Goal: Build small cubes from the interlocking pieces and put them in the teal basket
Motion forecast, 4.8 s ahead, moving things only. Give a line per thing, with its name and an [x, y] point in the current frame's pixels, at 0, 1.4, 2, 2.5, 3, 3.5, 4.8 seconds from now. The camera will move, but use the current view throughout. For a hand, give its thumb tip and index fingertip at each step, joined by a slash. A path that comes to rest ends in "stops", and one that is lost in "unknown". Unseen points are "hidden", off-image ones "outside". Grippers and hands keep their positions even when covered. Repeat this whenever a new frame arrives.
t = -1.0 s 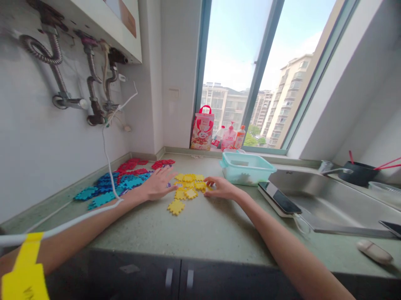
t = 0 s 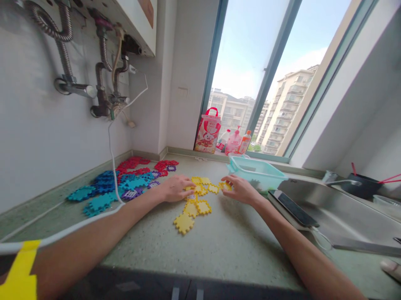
stack of yellow tiles: [224, 186] [207, 207] [208, 202] [215, 182] [209, 202] [210, 201] [247, 166]
left hand: [193, 191]/[195, 188] [196, 189]/[199, 183] [196, 192]/[195, 184] [210, 213]/[213, 194] [191, 192]/[193, 193] [189, 184]/[189, 188] [193, 185]/[193, 182]
right hand: [223, 188]/[221, 181] [212, 212]/[203, 203] [211, 211]/[207, 203] [215, 189]/[215, 180] [213, 208]/[210, 201] [211, 211]/[208, 201] [216, 182]/[209, 174]

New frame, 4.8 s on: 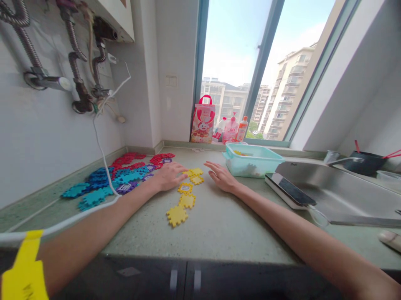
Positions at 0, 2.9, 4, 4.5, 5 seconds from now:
left hand: [188, 176]/[188, 173] [219, 211]/[220, 202] [193, 179]/[194, 176] [193, 178]/[194, 181] [182, 178]/[185, 180]
right hand: [211, 171]/[204, 164] [207, 180]/[201, 176] [207, 181]/[202, 177] [208, 182]/[203, 178] [206, 179]/[201, 174]

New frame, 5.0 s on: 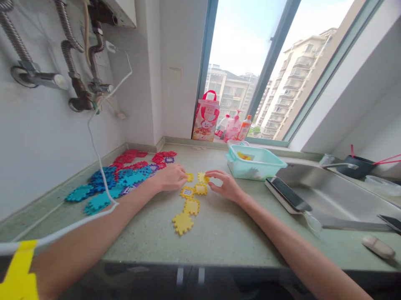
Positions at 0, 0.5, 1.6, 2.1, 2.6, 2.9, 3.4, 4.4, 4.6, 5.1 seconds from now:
solid yellow interlocking tile: [183, 223] [183, 223] [183, 223] [183, 223] [183, 223] [183, 223] [183, 223] [182, 222] [189, 207] [200, 184]
yellow interlocking frame tile: [192, 207] [192, 207] [192, 207] [190, 204] [202, 209] [202, 190] [201, 185] stops
yellow interlocking frame tile: [187, 193] [187, 193] [201, 187] stops
left hand: [187, 180]/[188, 181] [184, 184]/[188, 172] [191, 192]/[199, 171] [186, 189]/[196, 178] [186, 189]/[195, 179] [187, 188]/[187, 185] [188, 188]/[190, 189] [186, 190]/[182, 192] stops
right hand: [210, 182]/[205, 177] [206, 194]/[203, 189] [208, 189]/[205, 184] [198, 214]/[196, 209] [209, 218]/[203, 213] [209, 199]/[202, 194] [210, 187]/[206, 184] [186, 235]/[181, 213] [192, 216]/[192, 197] [200, 189]/[204, 179]

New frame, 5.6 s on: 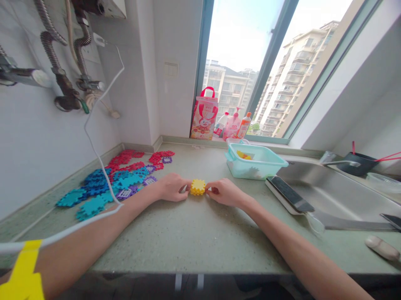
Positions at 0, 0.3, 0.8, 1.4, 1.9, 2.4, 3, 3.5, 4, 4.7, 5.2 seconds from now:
solid yellow interlocking tile: [198, 185] [199, 185] [197, 186] [210, 175] [269, 146] hidden hidden hidden hidden hidden hidden
yellow interlocking frame tile: [198, 188] [198, 189] [196, 188] [210, 177] [269, 147] hidden hidden hidden hidden hidden hidden
yellow interlocking frame tile: [198, 191] [198, 191] [196, 191] [210, 179] [269, 148] hidden hidden hidden hidden hidden hidden
solid yellow interlocking tile: [198, 189] [199, 189] [197, 189] [210, 178] [269, 148] hidden hidden hidden hidden hidden hidden
left hand: [185, 194]/[186, 193] [185, 194]/[187, 194] [184, 193]/[180, 195] [183, 193]/[179, 195] [184, 192]/[180, 195] [184, 192]/[180, 195] [184, 192]/[180, 193] [147, 167]/[150, 166] [144, 175]/[149, 170] [140, 172]/[141, 172] [149, 177]/[155, 180]
right hand: [211, 193]/[205, 193] [211, 192]/[206, 193] [199, 200]/[193, 176] [212, 182]/[205, 170] [266, 150]/[273, 143] [241, 161]/[237, 154] [219, 180]/[210, 178] [218, 184]/[209, 184] [215, 186]/[208, 186] stops

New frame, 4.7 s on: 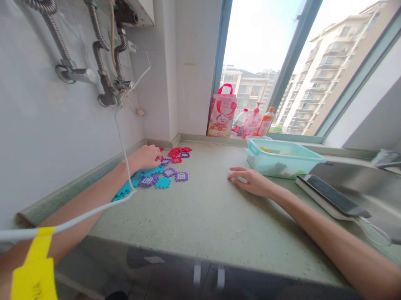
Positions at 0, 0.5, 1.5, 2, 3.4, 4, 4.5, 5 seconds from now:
purple tile with white centre: [181, 176] [181, 176] [181, 176] [181, 176] [181, 176] [181, 176] [220, 195] [222, 188]
purple tile with white centre: [147, 181] [147, 181] [152, 179] [164, 175] hidden [225, 195] stops
purple tile with white centre: [169, 172] [169, 172] [169, 172] [169, 172] [205, 176] [208, 174] [221, 180] [228, 182]
purple tile with white centre: hidden [181, 168] [211, 166] stops
purple tile with white centre: [185, 155] [185, 155] [185, 155] [185, 155] [185, 155] [189, 159] [201, 166] [214, 168]
teal interlocking tile: [163, 182] [163, 182] [163, 182] [163, 182] [160, 174] stops
left hand: [160, 163]/[161, 164] [168, 167]/[173, 171] [152, 179]/[153, 173] [159, 174]/[168, 167] [194, 176]/[200, 168] [194, 160]/[192, 158] [213, 201]/[216, 170] [226, 202]/[230, 171]
right hand: [234, 180]/[228, 180] [233, 180]/[227, 180] [233, 181]/[227, 180] [232, 182]/[227, 180] [233, 181]/[227, 180] [232, 182]/[225, 179] [228, 181]/[222, 171] [226, 186]/[228, 180]

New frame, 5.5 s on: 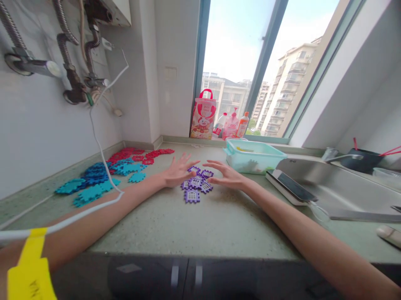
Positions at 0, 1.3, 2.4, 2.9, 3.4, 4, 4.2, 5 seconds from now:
purple tile with white centre: [206, 174] [206, 181] [212, 173] [205, 166] [201, 173] stops
purple tile with white centre: [194, 170] [195, 171] [201, 174] stops
left hand: [197, 173]/[198, 161] [189, 171]/[193, 171] [198, 179]/[196, 173] stops
right hand: [207, 181]/[203, 166] [199, 186]/[197, 181] [218, 176]/[210, 169] [209, 172]/[207, 166] [207, 175]/[204, 173] [216, 190]/[210, 187] [216, 191]/[207, 188] [216, 216]/[197, 187]

